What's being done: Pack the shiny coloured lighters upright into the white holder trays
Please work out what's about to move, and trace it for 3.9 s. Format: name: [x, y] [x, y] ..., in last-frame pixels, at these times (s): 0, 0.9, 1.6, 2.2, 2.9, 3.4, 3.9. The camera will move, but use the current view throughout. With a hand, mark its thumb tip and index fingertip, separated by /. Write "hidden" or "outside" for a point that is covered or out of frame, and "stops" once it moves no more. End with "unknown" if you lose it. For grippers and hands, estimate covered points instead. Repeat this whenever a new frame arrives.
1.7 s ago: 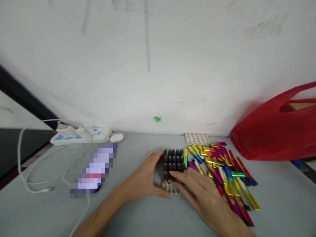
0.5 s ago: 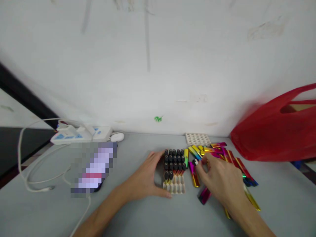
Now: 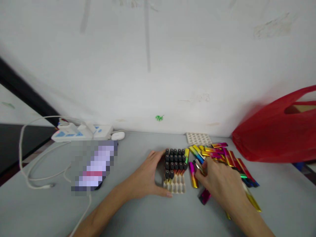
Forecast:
gold lighter with black top: [199, 167] [200, 162] [199, 171] [196, 170] [195, 171] [193, 173] [179, 181]
right hand: [200, 167]/[206, 171] [202, 153]/[195, 167] [195, 161]/[203, 183] [193, 159]/[199, 182] [192, 161]/[197, 183] [193, 174]/[188, 169] [179, 185]/[176, 178]

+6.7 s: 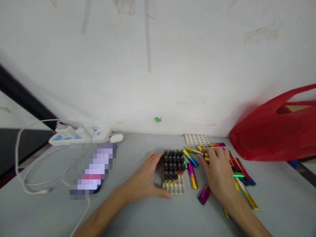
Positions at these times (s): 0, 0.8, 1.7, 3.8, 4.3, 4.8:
gold lighter with black top: [202, 154] [199, 167] [200, 163] hidden [186, 174] [182, 178]
right hand: [201, 154]/[202, 153] [198, 152]/[195, 174] [199, 154]/[201, 172] unknown

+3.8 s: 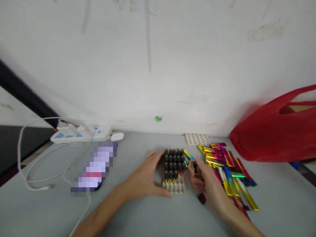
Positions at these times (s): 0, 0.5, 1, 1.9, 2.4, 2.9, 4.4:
gold lighter with black top: hidden [186, 173] [182, 177] [180, 177] [180, 177] [180, 177] [181, 168]
left hand: [174, 201]/[171, 152] [175, 202]/[172, 153] [175, 202]/[171, 152] [174, 202]/[171, 152] [175, 201]/[172, 152] [175, 201]/[172, 153] [175, 196]/[163, 145]

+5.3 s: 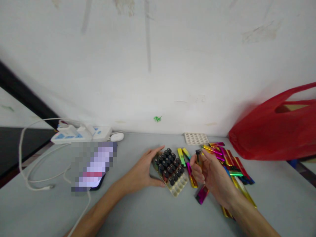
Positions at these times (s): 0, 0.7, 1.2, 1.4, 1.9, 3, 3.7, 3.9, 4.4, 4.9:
gold lighter with black top: [199, 160] [198, 166] [195, 165] [200, 163] [195, 168] [195, 166] [190, 165] [189, 164] [187, 164] [184, 165]
right hand: [200, 149]/[193, 164] [195, 152]/[197, 172] [196, 152]/[191, 171] [197, 153]/[203, 174] [192, 157]/[199, 179] [193, 154]/[191, 173] [190, 158]/[184, 158] [190, 159]/[185, 160] [187, 164]/[180, 160] [185, 166]/[181, 162]

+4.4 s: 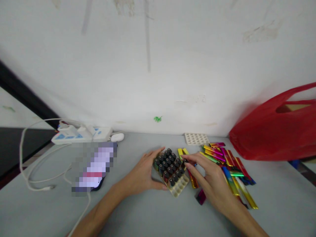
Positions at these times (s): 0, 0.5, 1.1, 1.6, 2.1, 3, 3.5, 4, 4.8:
gold lighter with black top: [182, 170] [181, 171] [182, 170] [180, 170] [179, 166] [176, 168] stops
pink and gold lighter: [193, 179] [193, 179] [193, 179] [191, 172] [191, 164] [196, 163] [193, 167] stops
left hand: [169, 193]/[165, 148] [168, 192]/[165, 149] [169, 192]/[165, 148] [170, 195]/[165, 148] [166, 191]/[167, 158] [162, 194]/[166, 150] stops
right hand: [187, 164]/[180, 160] [185, 166]/[181, 162] [193, 160]/[195, 156] [191, 170]/[190, 164] [190, 155]/[192, 165] [194, 154]/[195, 175] [188, 159]/[194, 179] [189, 159]/[194, 180] [191, 161]/[197, 179]

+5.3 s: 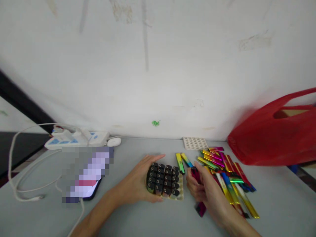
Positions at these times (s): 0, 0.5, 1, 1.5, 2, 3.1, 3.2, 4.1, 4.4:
pink and gold lighter: [196, 175] [189, 171] [185, 169] [185, 169] [182, 171] stops
magenta and dark teal lighter: [201, 208] [201, 208] [201, 208] [201, 208] [201, 208] [200, 200] [197, 200] [203, 176] [199, 178]
left hand: [161, 202]/[166, 157] [161, 204]/[165, 158] [160, 203]/[164, 156] [161, 203]/[164, 156] [161, 204]/[164, 156] [159, 202]/[165, 167] [159, 202]/[165, 166] [160, 206]/[165, 170] [159, 205]/[165, 171]
right hand: [191, 162]/[194, 185] [189, 162]/[183, 165] [185, 169]/[179, 166] [185, 169]/[179, 169] [183, 172]/[177, 171] [196, 215]/[197, 202] [189, 212]/[195, 201] [202, 161]/[206, 188] [197, 163]/[202, 188]

